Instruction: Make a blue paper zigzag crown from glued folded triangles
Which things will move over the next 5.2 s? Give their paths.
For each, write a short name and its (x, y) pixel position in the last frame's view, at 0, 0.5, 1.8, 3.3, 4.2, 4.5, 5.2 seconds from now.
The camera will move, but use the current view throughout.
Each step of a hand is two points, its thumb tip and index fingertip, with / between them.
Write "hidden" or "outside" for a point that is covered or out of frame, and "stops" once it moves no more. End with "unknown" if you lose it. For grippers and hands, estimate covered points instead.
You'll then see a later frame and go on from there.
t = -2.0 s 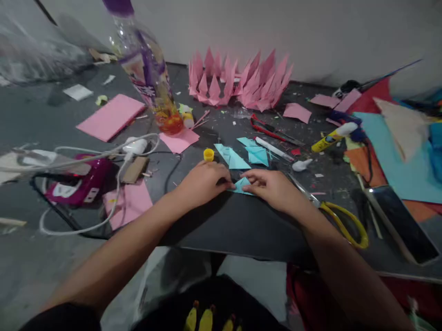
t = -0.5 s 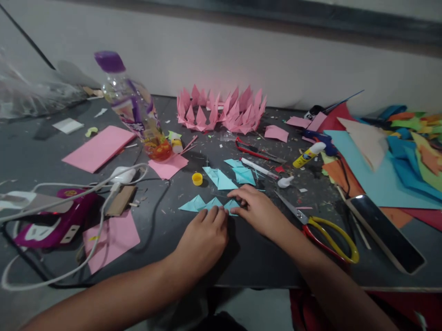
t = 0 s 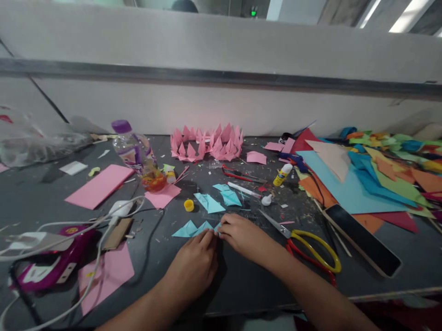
yellow glue stick: (282, 175) (282, 175) (282, 175) (242, 200) (220, 223) (222, 220) (237, 205)
blue paper zigzag strip: (200, 230) (222, 230) (215, 221) (220, 230) (218, 235) (217, 233) (217, 227)
left hand: (212, 254)/(218, 243) (210, 234)/(216, 231) (207, 227)/(213, 218) (212, 235)/(211, 236) (210, 231)/(209, 229) (210, 231)/(209, 229) (210, 234)/(215, 234)
right hand: (220, 235)/(218, 237) (221, 236)/(215, 231) (232, 226)/(226, 228) (232, 208)/(232, 208) (213, 234)/(212, 231) (215, 233)/(218, 230) (228, 210)/(224, 203)

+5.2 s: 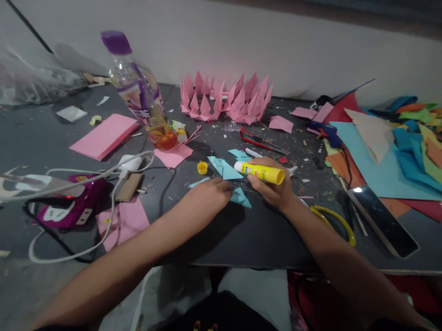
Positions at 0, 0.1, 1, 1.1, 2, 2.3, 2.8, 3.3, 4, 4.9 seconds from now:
yellow glue stick: (260, 172) (260, 172) (255, 173) (256, 172) (261, 161) (261, 161) (263, 160) (273, 154) (258, 177) (252, 189)
blue paper zigzag strip: (231, 193) (225, 190) (222, 191) (223, 190) (234, 201) (235, 199) (238, 191) (213, 185) (223, 194) (230, 200)
left hand: (223, 198)/(228, 199) (221, 204)/(227, 205) (223, 212)/(227, 210) (222, 211)/(228, 210) (231, 208)/(232, 200) (232, 207)/(234, 203) (236, 199)/(237, 195) (229, 199)/(227, 199) (229, 205)/(232, 200) (226, 201)/(229, 204)
right hand: (249, 177)/(245, 168) (249, 176)/(244, 167) (245, 181)/(243, 169) (246, 180)/(244, 168) (254, 161)/(251, 160) (254, 162)/(250, 160) (257, 159)/(253, 158) (265, 154)/(260, 155) (248, 185)/(248, 182) (244, 199)/(238, 195)

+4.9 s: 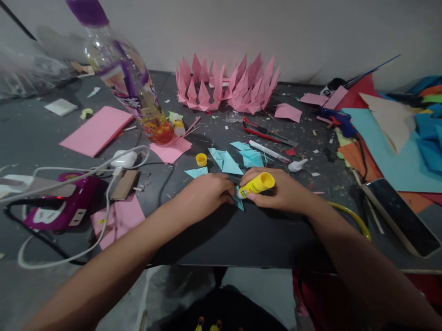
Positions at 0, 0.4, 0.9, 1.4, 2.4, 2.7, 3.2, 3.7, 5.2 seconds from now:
yellow glue stick: (256, 185) (248, 193) (246, 189) (247, 184) (262, 188) outside (332, 137) (325, 142) (325, 142)
folded blue paper triangle: (231, 165) (231, 165) (231, 165) (231, 165) (231, 165) (231, 165) (231, 165) (231, 165) (256, 184)
right hand: (248, 196)/(241, 191) (240, 205)/(239, 201) (238, 201)/(243, 199) (238, 190)/(242, 193) (247, 192)/(251, 193) (426, 97)/outside (308, 142)/(325, 131) (341, 138)/(374, 120) (258, 184)/(265, 190)

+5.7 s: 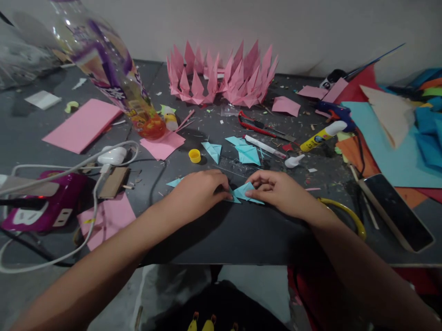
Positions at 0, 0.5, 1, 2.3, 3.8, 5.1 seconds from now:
blue paper zigzag strip: (224, 195) (203, 186) (205, 189) (206, 195) (202, 196) (209, 199)
folded blue paper triangle: (247, 193) (246, 197) (244, 201) (241, 206) (234, 203) (234, 202)
left hand: (227, 196)/(225, 194) (227, 204)/(226, 203) (222, 207)/(226, 206) (223, 218)/(230, 208) (224, 230)/(233, 209) (202, 227)/(210, 198)
right hand: (246, 195)/(247, 190) (243, 194)/(240, 194) (241, 194)/(235, 196) (236, 203)/(228, 202) (242, 214)/(232, 212) (228, 235)/(226, 208)

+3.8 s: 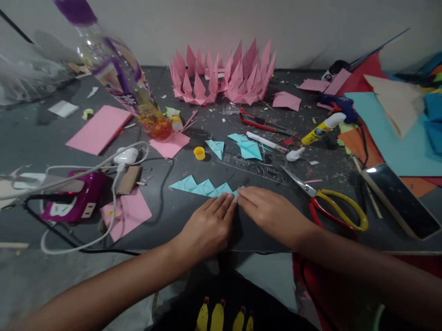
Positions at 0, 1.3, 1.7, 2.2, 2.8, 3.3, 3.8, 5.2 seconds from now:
blue paper zigzag strip: (207, 189) (214, 191) (224, 186) stops
folded blue paper triangle: (238, 195) (238, 195) (246, 188) stops
folded blue paper triangle: (250, 150) (250, 150) (250, 150) (250, 147) (249, 154) (245, 159) (246, 157) (251, 161)
left hand: (229, 220)/(236, 201) (209, 217)/(215, 191) (215, 191)/(219, 182) (240, 159)/(238, 156) (250, 159)/(249, 148) (247, 163)/(245, 159) (251, 159)/(253, 167) (251, 160)/(248, 165)
right hand: (245, 205)/(236, 204) (232, 225)/(230, 200) (252, 176)/(244, 173) (259, 150)/(255, 141) (251, 159)/(253, 153) (249, 162)/(247, 161) (253, 155)/(251, 159) (314, 136)/(312, 113)

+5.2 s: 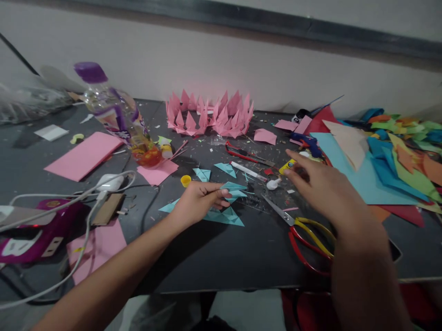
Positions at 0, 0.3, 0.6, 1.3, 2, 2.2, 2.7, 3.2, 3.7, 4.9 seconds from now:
yellow glue stick: (290, 165) (294, 163) (300, 160) (270, 201) (258, 211) (248, 215) (247, 211) (248, 211) (249, 213) (293, 157)
blue paper zigzag strip: (213, 216) (213, 216) (213, 216) (188, 208) (197, 203) stops
folded blue paper triangle: (231, 218) (231, 218) (231, 218) (237, 224) (236, 226) (234, 227) (236, 227) (234, 225) stops
left hand: (233, 192)/(231, 195) (232, 189)/(230, 195) (230, 193)/(230, 192) (232, 223)/(230, 222) (231, 226)/(228, 228) (229, 225)/(229, 228) (229, 224)/(229, 227) (232, 232)/(226, 229) (234, 229)/(226, 228) (231, 228)/(228, 228)
right hand: (286, 171)/(283, 152) (295, 181)/(289, 157) (301, 170)/(294, 155) (259, 207)/(256, 202) (246, 220)/(242, 211) (236, 228)/(236, 222) (235, 224)/(235, 219) (238, 219)/(238, 219) (238, 220)/(239, 222) (290, 160)/(284, 158)

